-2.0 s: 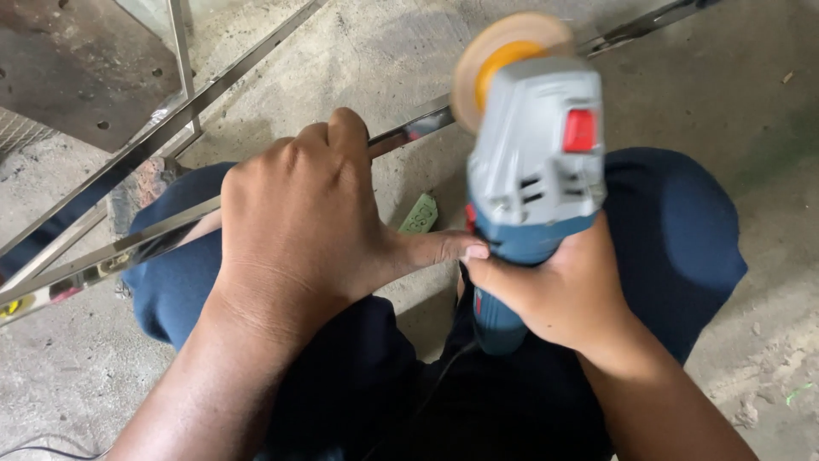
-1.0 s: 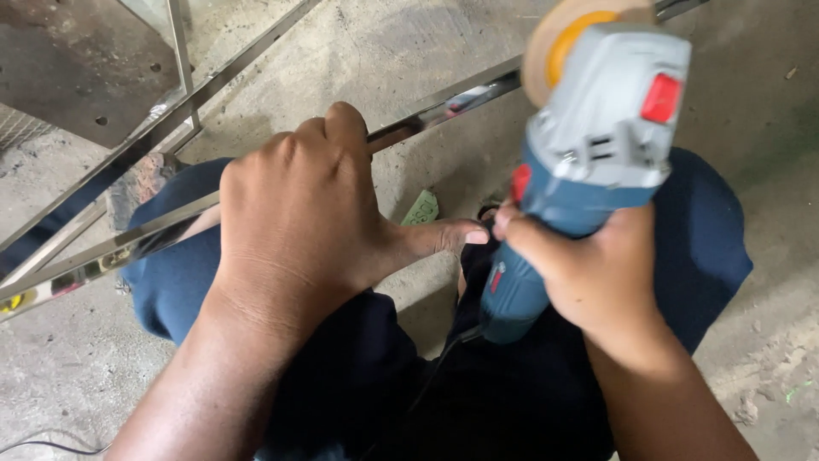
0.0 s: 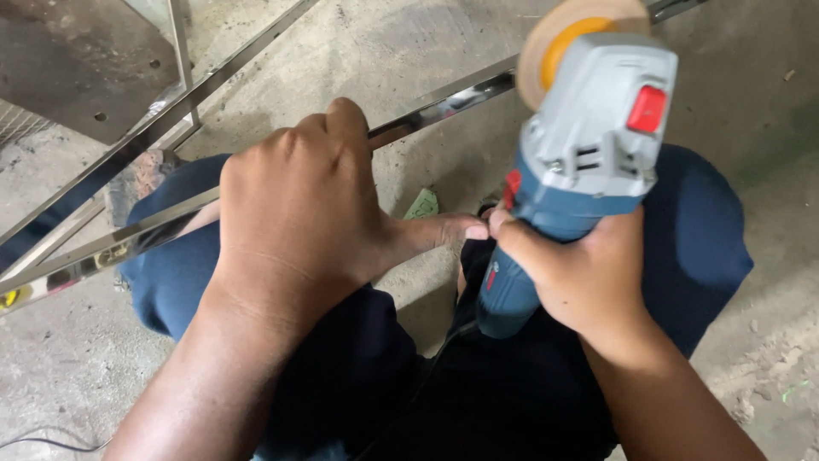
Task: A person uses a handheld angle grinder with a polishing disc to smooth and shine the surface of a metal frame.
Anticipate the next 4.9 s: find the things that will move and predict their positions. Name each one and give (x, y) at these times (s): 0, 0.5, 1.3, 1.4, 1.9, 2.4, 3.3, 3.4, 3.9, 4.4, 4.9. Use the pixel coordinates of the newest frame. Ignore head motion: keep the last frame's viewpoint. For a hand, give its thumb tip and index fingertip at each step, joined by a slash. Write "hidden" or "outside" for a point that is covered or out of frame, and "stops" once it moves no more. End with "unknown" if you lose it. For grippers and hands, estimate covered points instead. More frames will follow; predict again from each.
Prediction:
blue and grey angle grinder with polishing disc: (582, 173) (573, 181) (555, 185) (558, 182) (577, 178) (583, 174) (621, 162) (610, 162) (562, 180) (543, 194) (563, 177)
left hand: (488, 243)/(334, 180) (480, 267)/(338, 168) (473, 263)/(333, 177) (473, 260)/(331, 180) (461, 222)/(331, 171) (390, 140)/(327, 173) (362, 152)/(293, 185) (363, 155)/(294, 185) (363, 157)/(297, 186) (365, 155)/(300, 178) (367, 151)/(305, 182)
right hand: (498, 210)/(514, 203) (496, 218)/(513, 206) (483, 234)/(497, 220) (487, 229)/(501, 209) (497, 225)/(513, 219) (500, 222)/(515, 216) (524, 206)/(548, 196) (519, 204)/(540, 201) (487, 233)/(506, 205) (477, 241)/(490, 228) (487, 224)/(506, 199)

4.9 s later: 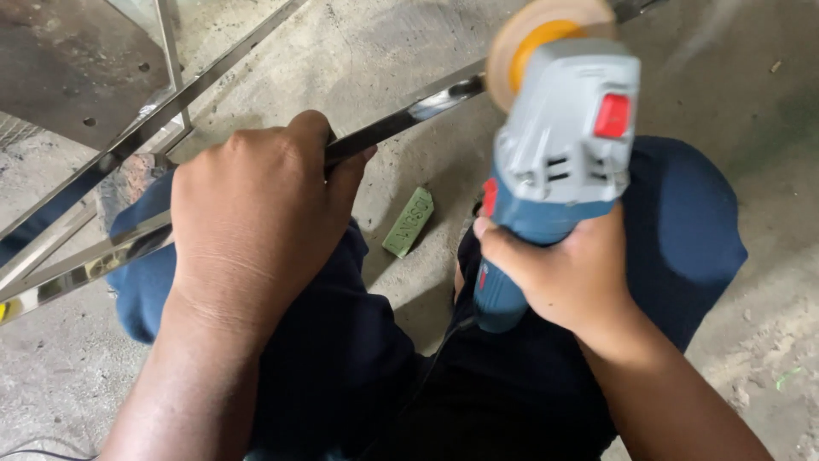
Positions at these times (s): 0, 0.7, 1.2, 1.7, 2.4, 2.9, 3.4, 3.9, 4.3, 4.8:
blue and grey angle grinder with polishing disc: (557, 169) (502, 200) (520, 187) (524, 182) (564, 156) (689, 124) (641, 138) (611, 152) (603, 163) (610, 148)
right hand: (483, 218)/(501, 193) (450, 251)/(473, 242) (457, 240)/(468, 228) (457, 237)/(482, 209) (490, 213)/(510, 189) (593, 151)/(618, 139) (544, 181)/(563, 172) (521, 200)/(538, 197) (516, 212)/(530, 205) (521, 200)/(540, 192)

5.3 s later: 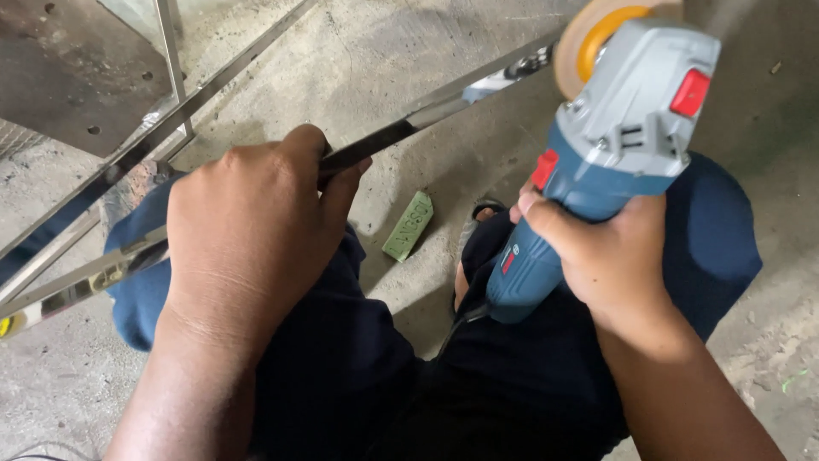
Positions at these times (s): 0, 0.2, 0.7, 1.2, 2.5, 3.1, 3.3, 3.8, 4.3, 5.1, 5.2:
blue and grey angle grinder with polishing disc: (614, 154) (588, 169) (580, 164) (581, 169) (564, 173) (522, 187) (561, 173) (545, 179) (496, 192) (480, 195) (465, 201)
left hand: (361, 165)/(299, 193) (365, 164)/(297, 194) (360, 162)/(297, 190) (388, 168)/(351, 162) (344, 148)/(297, 188) (312, 138)/(318, 187) (335, 132)/(320, 184) (424, 225)/(327, 163) (449, 251)/(321, 173) (440, 292)/(318, 67) (437, 299)/(313, 58)
right hand: (525, 198)/(549, 178) (509, 216)/(522, 204) (499, 213)/(516, 187) (495, 212)/(519, 202) (483, 216)/(499, 205) (461, 239)/(474, 218) (484, 216)/(501, 208) (471, 226)/(485, 202) (435, 245)/(451, 214) (413, 259)/(433, 240) (409, 266)/(429, 233)

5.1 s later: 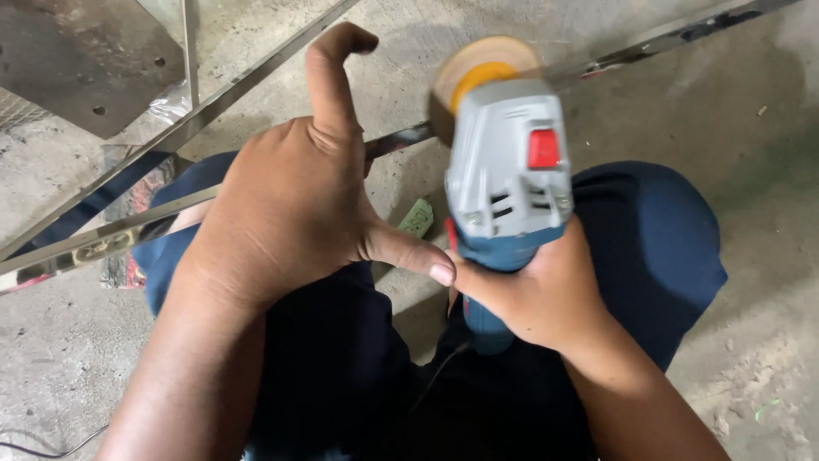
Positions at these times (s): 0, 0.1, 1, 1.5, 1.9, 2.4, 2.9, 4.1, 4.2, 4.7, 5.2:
blue and grey angle grinder with polishing disc: (505, 200) (491, 204) (505, 196) (473, 217) (474, 220) (505, 209) (509, 206) (578, 189) (575, 190) (590, 179) (556, 196)
left hand: (465, 289)/(369, 66) (463, 295)/(366, 57) (467, 273)/(328, 8) (431, 275)/(344, 9) (438, 281)/(338, 16) (459, 265)/(321, 19) (457, 268)/(327, 24) (415, 205)/(334, 39) (410, 200)/(332, 37) (385, 160)/(332, 37) (404, 178)/(335, 36)
right hand: (436, 257)/(457, 240) (432, 264)/(454, 233) (441, 246)/(461, 218) (423, 271)/(433, 249) (424, 273)/(441, 242) (444, 257)/(454, 229) (450, 250)/(456, 235) (497, 220)/(521, 217) (495, 226)/(519, 218) (502, 210)/(533, 201) (485, 234)/(505, 205)

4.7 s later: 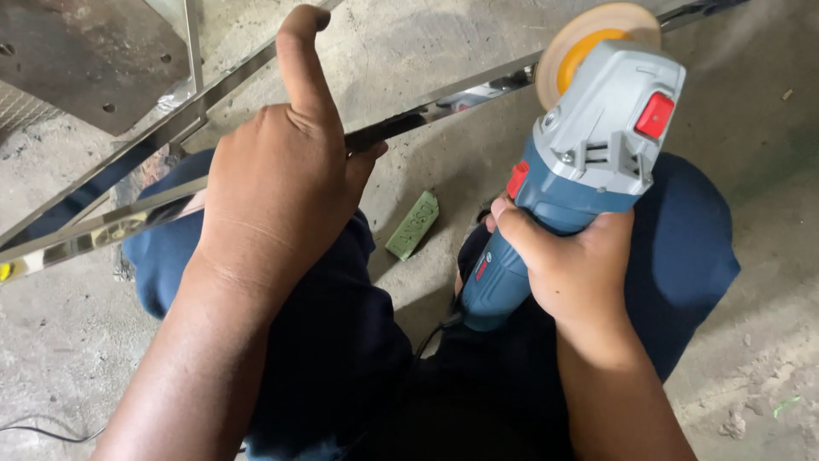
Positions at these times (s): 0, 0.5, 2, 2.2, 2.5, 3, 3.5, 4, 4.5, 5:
blue and grey angle grinder with polishing disc: (586, 169) (551, 186) (512, 200) (512, 200) (519, 201) (552, 188) (533, 198) (568, 185) (577, 176) (582, 175)
left hand: (375, 152)/(314, 25) (395, 170)/(317, 23) (400, 189)/(329, 18) (400, 191)/(326, 19) (399, 195)/(327, 23) (397, 192)/(324, 22) (395, 195)/(324, 25) (388, 186)/(311, 20) stops
right hand: (495, 202)/(527, 193) (477, 226)/(498, 197) (450, 247)/(465, 236) (453, 244)/(466, 225) (453, 244)/(464, 223) (475, 223)/(496, 210) (461, 235)/(478, 217) (486, 218)/(513, 201) (492, 214)/(519, 188) (500, 218)/(525, 200)

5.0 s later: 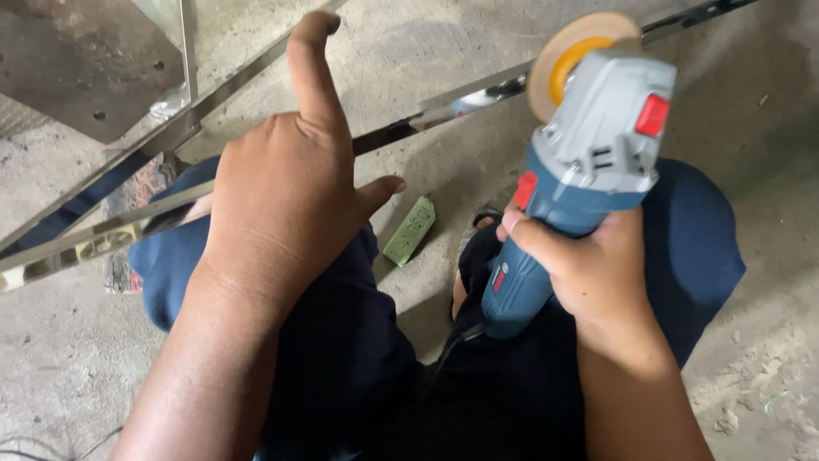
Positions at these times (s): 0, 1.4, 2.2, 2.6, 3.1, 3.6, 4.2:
blue and grey angle grinder with polishing disc: (587, 174) (506, 188) (456, 211) (450, 214) (443, 222) (631, 147) (626, 154)
left hand: (394, 189)/(323, 25) (389, 192)/(313, 9) (393, 199)/(293, 20) (378, 190)/(298, 22) (349, 183)/(298, 21) (378, 199)/(289, 12) (378, 204)/(297, 10)
right hand: (507, 218)/(531, 200) (445, 243)/(459, 221) (405, 267)/(412, 254) (399, 267)/(407, 254) (401, 277)/(423, 232) (548, 169)/(573, 166) (539, 187)/(562, 177)

